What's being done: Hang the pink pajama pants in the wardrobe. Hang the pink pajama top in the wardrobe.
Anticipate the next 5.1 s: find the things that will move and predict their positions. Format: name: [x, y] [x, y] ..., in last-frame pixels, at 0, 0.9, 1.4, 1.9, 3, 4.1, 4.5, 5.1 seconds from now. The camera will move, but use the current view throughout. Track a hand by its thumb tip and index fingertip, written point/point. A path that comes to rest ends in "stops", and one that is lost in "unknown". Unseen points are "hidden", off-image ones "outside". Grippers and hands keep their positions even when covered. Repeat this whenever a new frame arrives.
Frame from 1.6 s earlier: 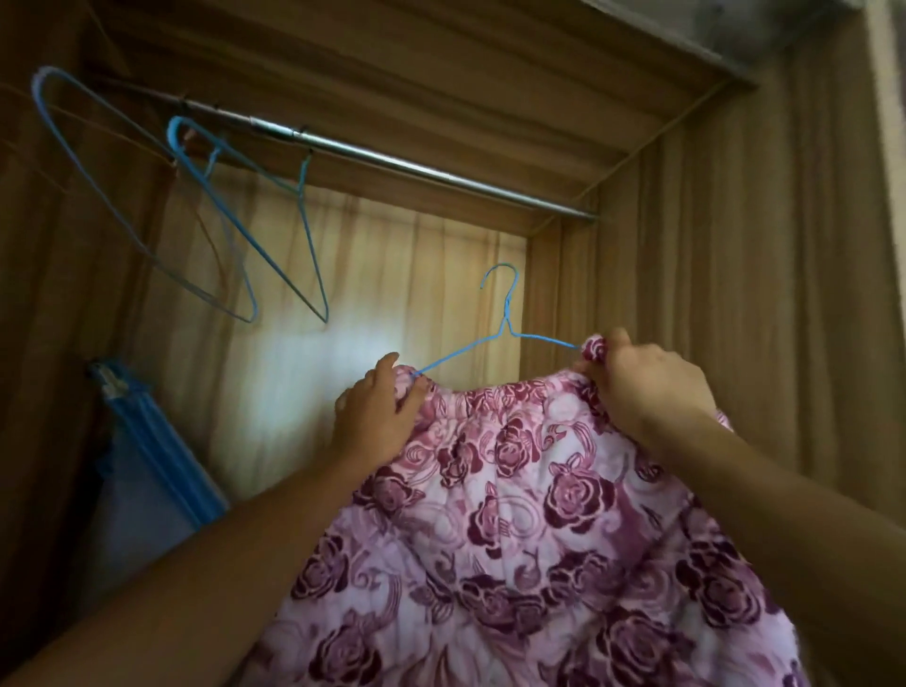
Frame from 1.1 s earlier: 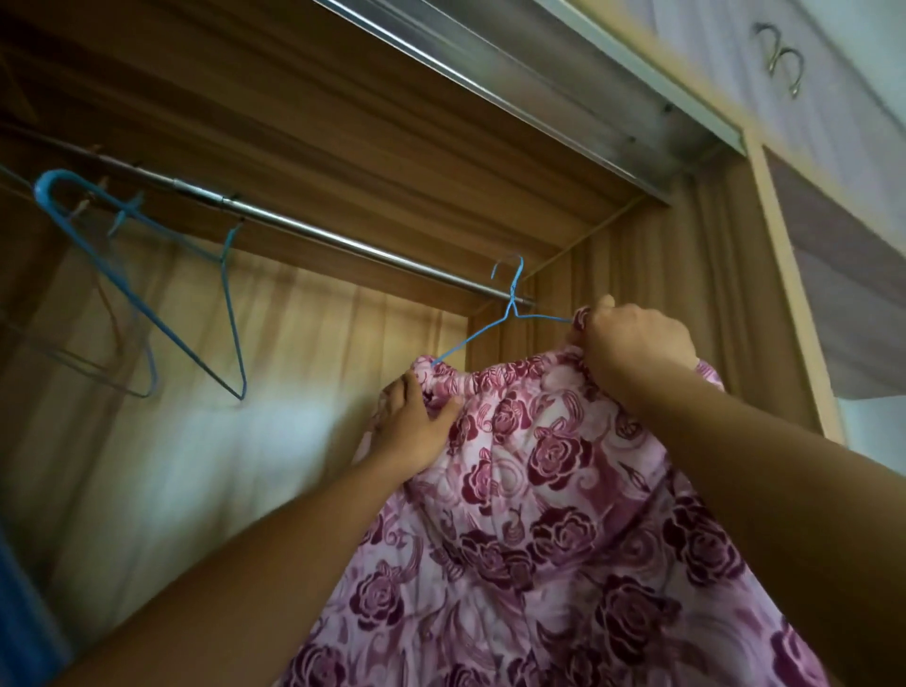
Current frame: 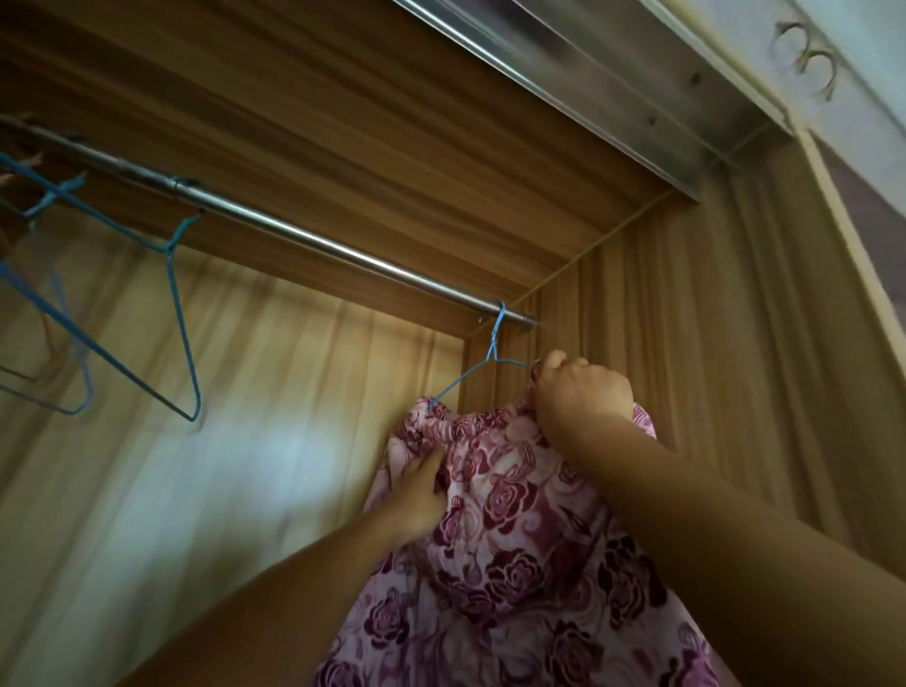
pink floral pajama pants: [510, 567] outside outside outside outside hidden hidden hidden
left hand: [448, 490]/[451, 441] outside outside outside unknown
right hand: [560, 376]/[568, 353] outside outside outside unknown

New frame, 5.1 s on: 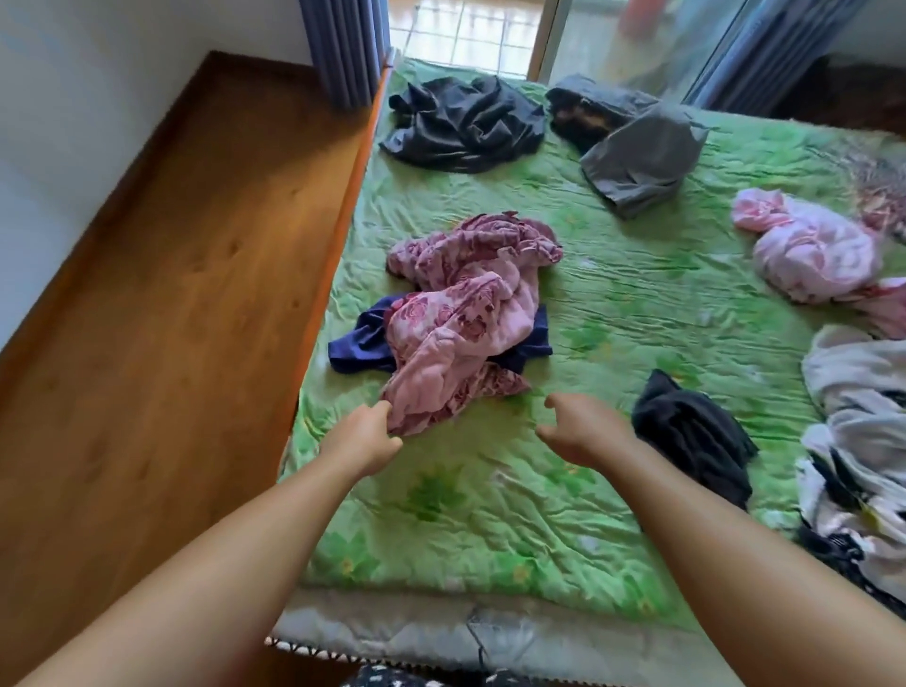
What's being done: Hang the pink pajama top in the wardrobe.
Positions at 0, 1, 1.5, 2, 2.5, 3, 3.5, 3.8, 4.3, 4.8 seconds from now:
pink floral pajama top: [464, 312] [463, 319] [444, 297] [524, 233] [573, 216] [824, 266] outside outside hidden hidden
left hand: [400, 440]/[391, 421] [416, 388]/[412, 368] [348, 263]/[369, 227] outside outside outside outside unknown
right hand: [536, 425]/[549, 407] [504, 347]/[501, 325] [594, 200]/[595, 181] outside outside unknown

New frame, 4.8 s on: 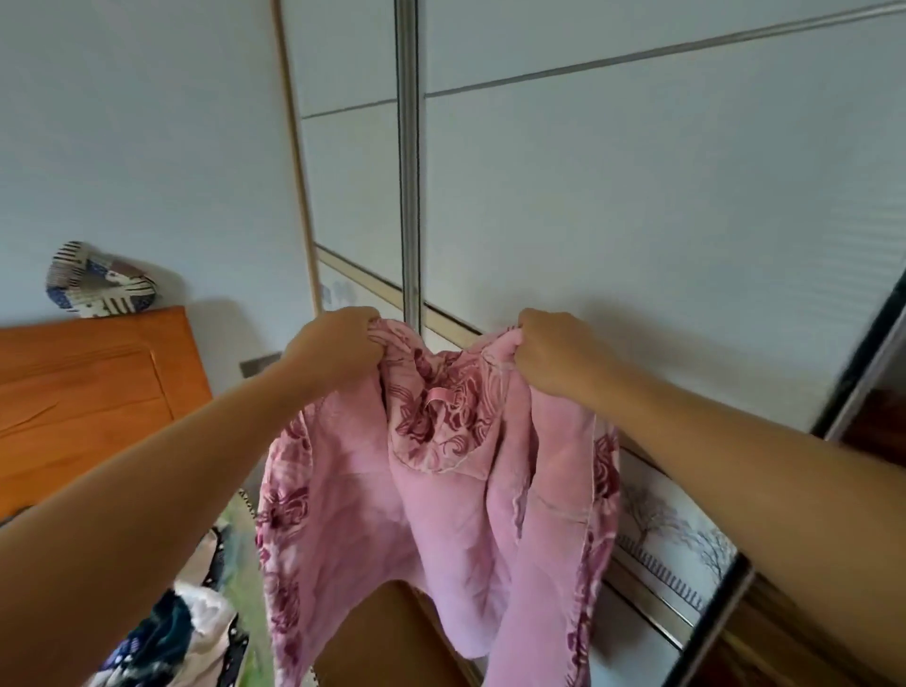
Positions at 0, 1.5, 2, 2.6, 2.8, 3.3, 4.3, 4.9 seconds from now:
pink floral pajama top: [446, 503] outside outside outside outside outside stops
left hand: [370, 339]/[376, 346] outside outside outside outside outside outside outside

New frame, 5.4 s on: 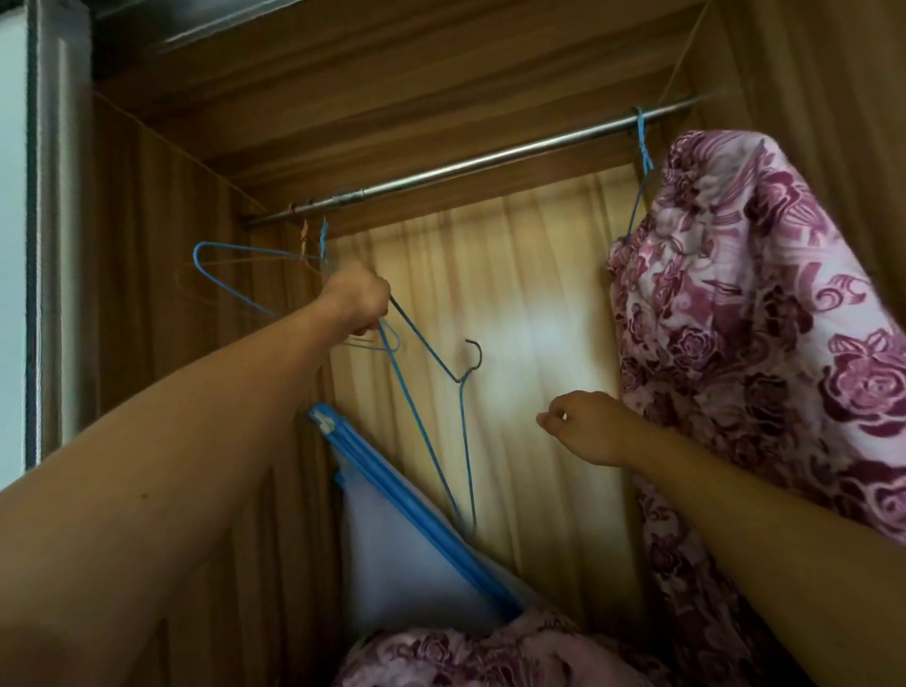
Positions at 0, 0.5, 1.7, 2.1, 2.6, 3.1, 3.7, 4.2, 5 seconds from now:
pink floral pajama top: [495, 659] [495, 659] outside outside outside outside outside [523, 568] [586, 363]
teal wire hanger: [439, 390] [480, 471] [457, 619] [493, 629] [486, 658] [482, 624] [481, 455] [479, 362] [507, 207]
left hand: [373, 292]/[381, 310] [353, 409]/[350, 439] [454, 568]/[446, 572] [494, 597]/[501, 607] [463, 607]/[466, 615] [340, 633]/[327, 623] [451, 517]/[430, 485] [429, 419]/[413, 404] [500, 267]/[486, 259]
right hand: [537, 412]/[559, 435] [507, 443]/[499, 473] [578, 612]/[578, 613] [530, 584]/[528, 586] [541, 648]/[527, 600] [555, 614]/[534, 566] [529, 484]/[520, 446] [521, 404]/[573, 373] [555, 208]/[557, 187]

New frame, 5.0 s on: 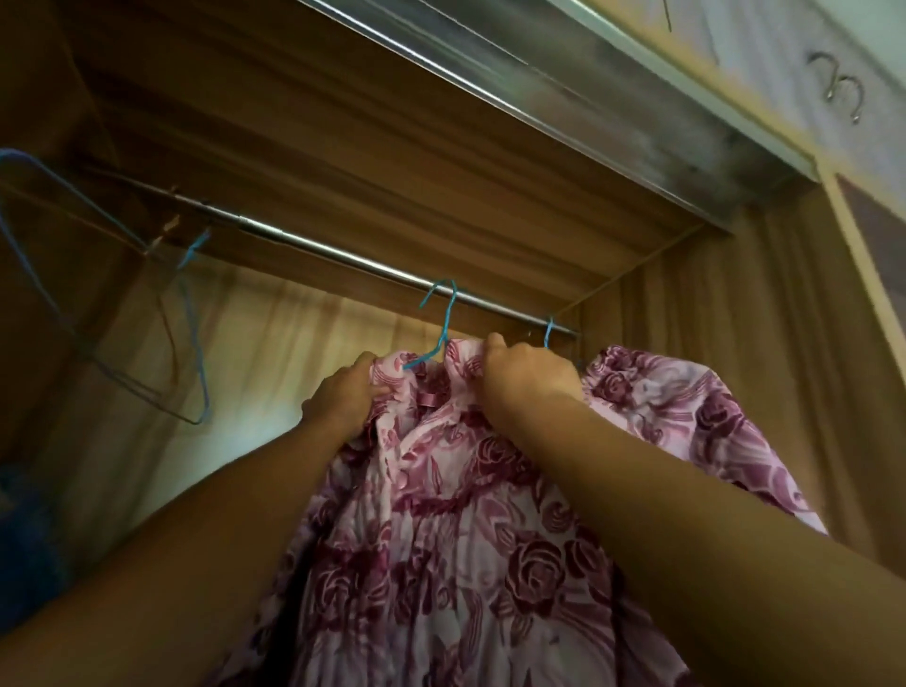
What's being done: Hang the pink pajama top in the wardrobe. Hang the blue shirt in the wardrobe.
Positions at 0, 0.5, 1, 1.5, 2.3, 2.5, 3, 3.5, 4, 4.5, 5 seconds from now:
pink floral pajama top: [460, 538] [500, 485] [498, 531] [479, 579] [494, 665] outside outside outside hidden hidden hidden
teal wire hanger: [442, 340] [484, 314] [476, 350] [471, 358] [469, 362] [469, 362] hidden hidden hidden hidden hidden
left hand: [392, 387]/[379, 372] [440, 350]/[431, 339] [428, 392]/[421, 387] [440, 421]/[431, 410] outside outside unknown
right hand: [494, 368]/[496, 349] [512, 328]/[528, 318] [510, 365]/[519, 350] [513, 377]/[524, 377] outside outside outside unknown

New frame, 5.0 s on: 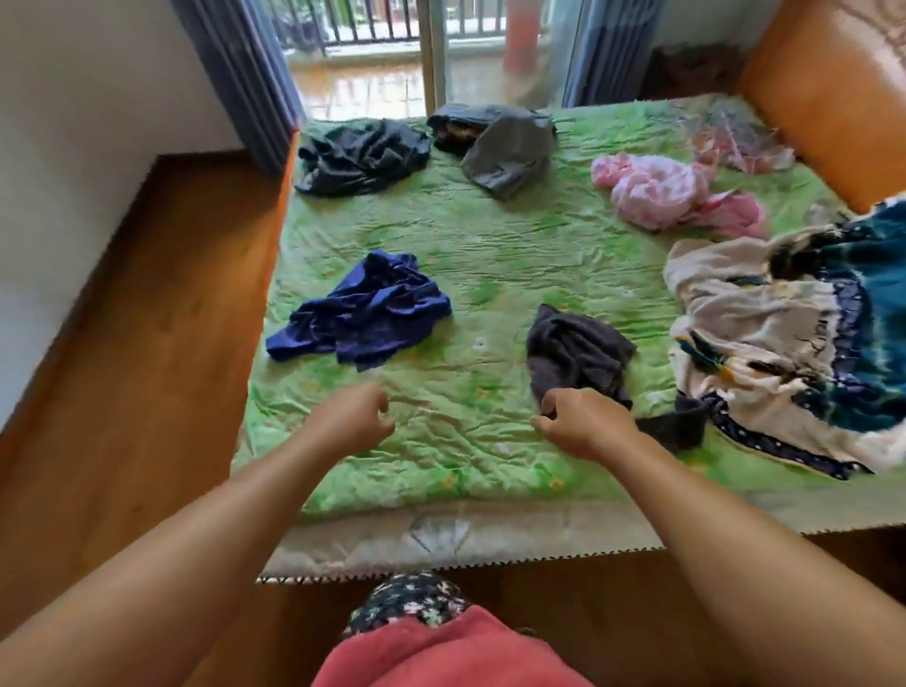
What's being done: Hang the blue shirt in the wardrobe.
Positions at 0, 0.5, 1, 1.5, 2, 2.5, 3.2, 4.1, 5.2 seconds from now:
blue shirt: [368, 312] [368, 312] [368, 312] [369, 309] [373, 312] [376, 333] [394, 339] [401, 320] [292, 124]
left hand: [393, 420]/[385, 411] [311, 390]/[311, 384] [312, 367]/[312, 361] [353, 332]/[344, 314] [365, 325]/[365, 325] [398, 417]/[399, 418] [379, 323]/[386, 313] [411, 276]/[411, 270] outside
right hand: [533, 417]/[548, 418] [416, 361]/[432, 358] [397, 341]/[409, 339] [384, 305]/[391, 302] [406, 309]/[408, 306] [422, 350]/[426, 357] [455, 337]/[461, 343] [416, 290]/[432, 287] outside

